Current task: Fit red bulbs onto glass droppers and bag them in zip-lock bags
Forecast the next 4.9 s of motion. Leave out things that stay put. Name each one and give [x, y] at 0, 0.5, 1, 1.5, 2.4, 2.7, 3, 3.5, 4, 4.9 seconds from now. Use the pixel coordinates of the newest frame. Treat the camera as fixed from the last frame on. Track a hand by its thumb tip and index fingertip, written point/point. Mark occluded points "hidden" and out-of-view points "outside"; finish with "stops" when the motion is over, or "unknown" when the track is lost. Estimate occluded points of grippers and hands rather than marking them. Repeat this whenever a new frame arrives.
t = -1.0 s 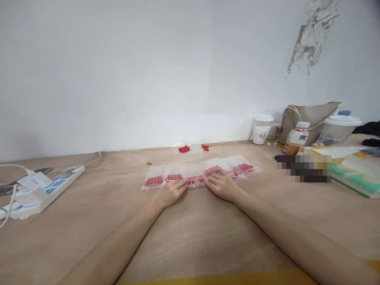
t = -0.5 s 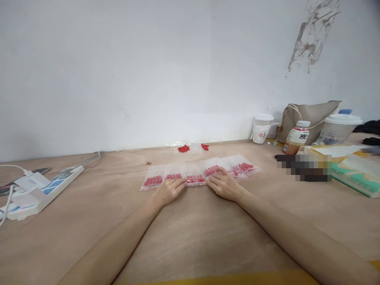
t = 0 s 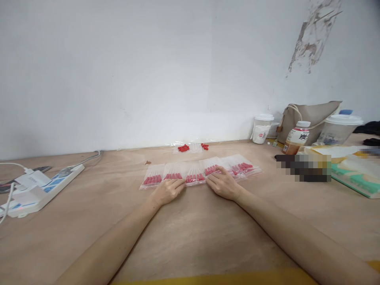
zip-lock bag of red-bulb droppers: [194, 174] [193, 174] [191, 173] [193, 173] [180, 170] [174, 172] [174, 172] [174, 172] [162, 172] [159, 173]
zip-lock bag of red-bulb droppers: [153, 176] [153, 176] [153, 176] [153, 176] [153, 176] [153, 176] [154, 175] [158, 160] [185, 171] [191, 172]
stack of bagged droppers: [173, 173] [173, 173] [173, 173] [173, 173] [173, 173] [173, 173] [173, 173] [173, 173] [157, 182] [153, 183]
left hand: [184, 185]/[186, 186] [185, 184]/[186, 185] [193, 183]/[196, 184] [189, 183]/[193, 183] [175, 175]/[179, 173] [160, 174]/[161, 171] [155, 177]/[148, 170] [159, 161]/[158, 156] [185, 171]/[185, 168] [183, 185]/[186, 178]
right hand: [209, 179]/[211, 183] [207, 179]/[206, 181] [201, 181]/[199, 183] [206, 179]/[204, 183] [208, 179]/[203, 179] [209, 179]/[201, 170] [212, 178]/[207, 173] [211, 181]/[211, 171] [211, 181]/[211, 173] [206, 179]/[204, 181]

